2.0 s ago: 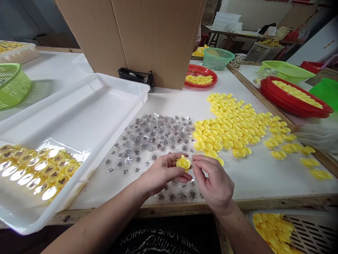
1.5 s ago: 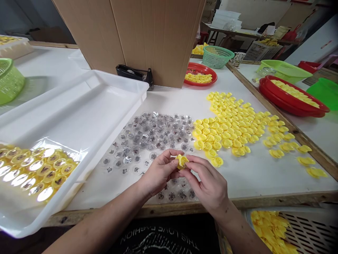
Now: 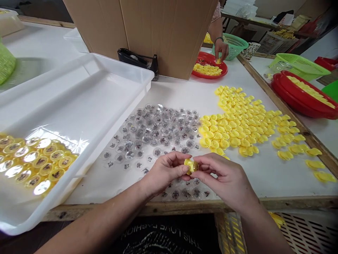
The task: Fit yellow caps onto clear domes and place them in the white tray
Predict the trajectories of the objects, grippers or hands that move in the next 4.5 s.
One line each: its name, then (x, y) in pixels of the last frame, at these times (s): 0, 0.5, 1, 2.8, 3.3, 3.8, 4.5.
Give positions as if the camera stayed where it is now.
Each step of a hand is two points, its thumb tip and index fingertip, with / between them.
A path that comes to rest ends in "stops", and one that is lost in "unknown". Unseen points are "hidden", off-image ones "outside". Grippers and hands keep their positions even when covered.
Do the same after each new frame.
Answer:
yellow plastic cap: (226, 159) (226, 159) (226, 159) (226, 159) (225, 160) (189, 167) (177, 157)
left hand: (192, 169)/(191, 159) (191, 169)/(192, 158) (192, 171)/(190, 159) (41, 130)/(39, 130) (144, 147)/(149, 139) (188, 161)/(190, 157) (174, 152)/(180, 147)
right hand: (195, 171)/(193, 163) (193, 170)/(189, 164) (193, 169)/(193, 158) (231, 158)/(233, 153) (225, 163)/(229, 158) (192, 170)/(193, 167) (203, 164)/(197, 163)

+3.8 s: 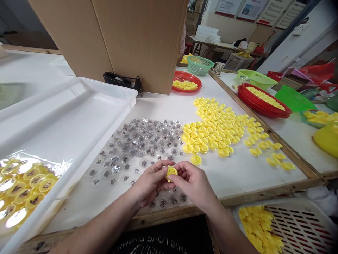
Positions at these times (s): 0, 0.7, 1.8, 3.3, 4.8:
yellow plastic cap: (172, 172) (160, 164) (156, 168) (157, 168) outside
clear printed dome: hidden (180, 167) (164, 167) (164, 169) outside
left hand: (170, 167)/(173, 163) (158, 160)/(163, 155) (162, 161)/(162, 164) (169, 172)/(173, 166) outside/(4, 154)
right hand: (174, 174)/(175, 171) (184, 168)/(179, 168) (167, 171)/(161, 162) (169, 171)/(162, 167) unknown

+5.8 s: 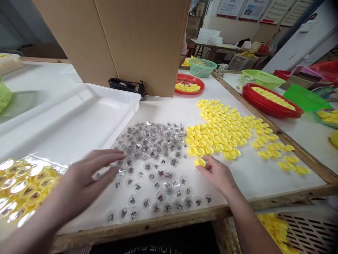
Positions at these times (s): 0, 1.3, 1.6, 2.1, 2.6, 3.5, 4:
yellow plastic cap: (200, 163) (161, 172) (156, 174) (155, 174) (154, 179) (150, 180) (147, 179)
clear printed dome: hidden (176, 172) (172, 173) (169, 174) (172, 178) stops
right hand: (200, 166)/(202, 162) (177, 177)/(176, 168) (173, 174)/(170, 168) (169, 179)/(164, 172) (177, 178)/(168, 175) (174, 183)/(166, 177) (173, 182)/(166, 179)

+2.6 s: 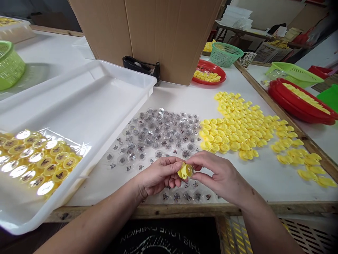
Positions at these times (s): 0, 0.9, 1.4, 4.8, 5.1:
left hand: (184, 164)/(187, 169) (183, 161)/(186, 170) (183, 161)/(186, 169) (116, 139)/(118, 125) (167, 160)/(171, 156)
right hand: (194, 171)/(186, 167) (191, 176)/(184, 169) (191, 175)/(184, 171) (211, 153)/(214, 145) (208, 148)/(208, 143)

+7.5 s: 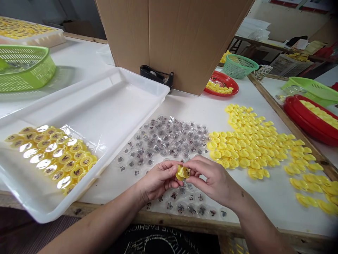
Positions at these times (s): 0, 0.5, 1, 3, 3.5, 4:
yellow plastic cap: (182, 173) (180, 171) (179, 172) (57, 118) (47, 121) hidden
clear printed dome: (186, 172) (185, 171) (182, 173) (56, 118) (47, 121) hidden
left hand: (180, 168)/(185, 167) (179, 168)/(181, 167) (180, 168)/(181, 168) (57, 114)/(52, 114) (53, 118)/(51, 116) (55, 107)/(55, 105)
right hand: (190, 175)/(180, 168) (185, 176)/(179, 165) (183, 177)/(177, 165) unknown

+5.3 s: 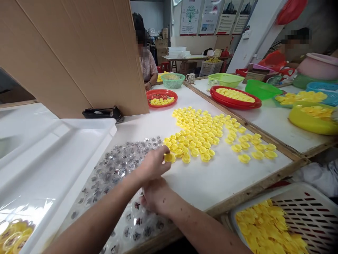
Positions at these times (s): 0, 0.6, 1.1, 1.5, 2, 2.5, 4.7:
yellow plastic cap: (170, 157) (126, 188) (119, 191) (123, 188) (124, 188) (122, 190) hidden
left hand: (167, 163)/(169, 156) (135, 194)/(136, 186) (130, 192)/(138, 182) (130, 186)/(134, 179) (131, 188)/(135, 181) (130, 190)/(136, 183) unknown
right hand: (142, 197)/(142, 190) (137, 189)/(132, 180) (133, 192)/(126, 187) (138, 187)/(126, 184) (134, 188)/(128, 182) (135, 188)/(126, 185) (168, 206)/(168, 212)

